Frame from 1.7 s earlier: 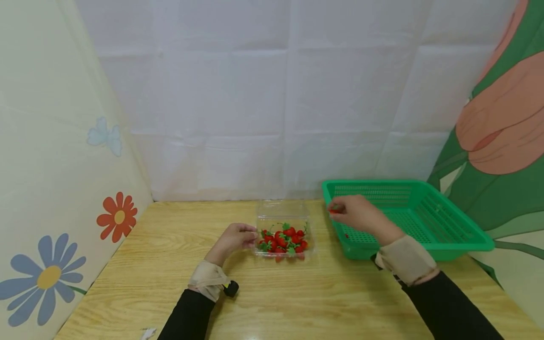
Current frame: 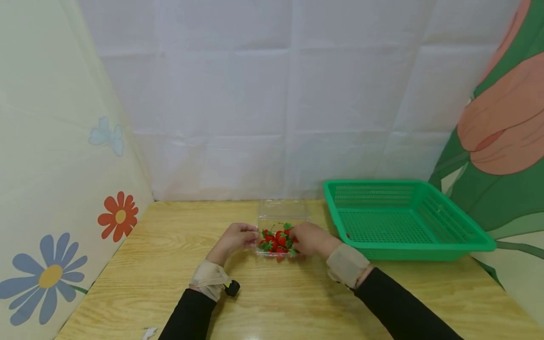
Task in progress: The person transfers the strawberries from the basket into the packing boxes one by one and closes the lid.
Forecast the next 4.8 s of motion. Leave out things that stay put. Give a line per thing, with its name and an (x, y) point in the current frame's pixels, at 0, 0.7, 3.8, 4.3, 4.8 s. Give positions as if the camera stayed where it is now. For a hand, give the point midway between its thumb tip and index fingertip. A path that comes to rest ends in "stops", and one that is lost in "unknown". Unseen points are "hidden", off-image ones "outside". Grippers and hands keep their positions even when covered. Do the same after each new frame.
red strawberry: (348, 236) hidden hidden (350, 222) (331, 207)
right hand: (305, 246) (313, 225) unknown

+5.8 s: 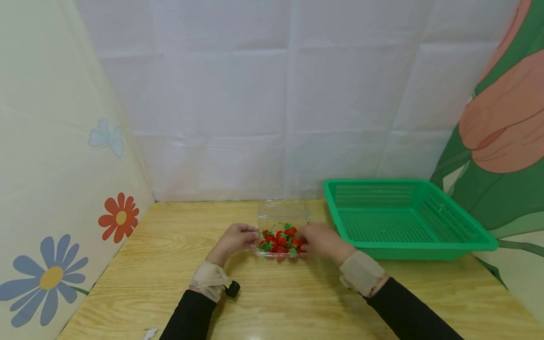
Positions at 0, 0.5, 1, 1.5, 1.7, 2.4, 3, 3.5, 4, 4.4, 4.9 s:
red strawberry: hidden hidden hidden hidden hidden hidden hidden hidden hidden (349, 219) (317, 210)
right hand: (313, 248) (313, 249) (311, 247) (322, 228) (336, 217) (356, 230) (361, 237) (365, 245) (367, 243) (356, 227) (323, 215)

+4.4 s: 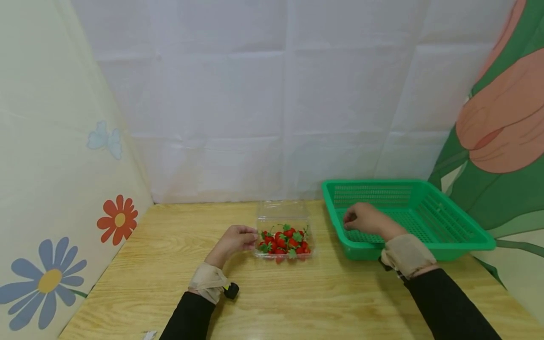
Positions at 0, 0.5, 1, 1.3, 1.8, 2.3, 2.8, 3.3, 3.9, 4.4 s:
red strawberry: (348, 220) (316, 211) (280, 232) (274, 242) (272, 245) (272, 246) hidden hidden hidden hidden
right hand: (355, 228) (322, 215) (287, 236) (281, 248) (281, 253) (281, 253) (304, 216) (319, 215) stops

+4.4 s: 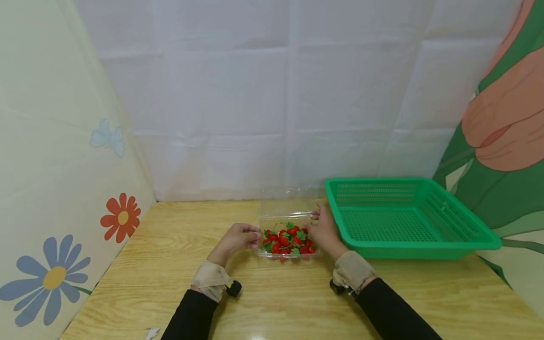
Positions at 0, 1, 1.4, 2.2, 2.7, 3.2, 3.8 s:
right hand: (322, 213) (324, 213) (323, 213) (325, 219) (327, 228) (333, 238) unknown

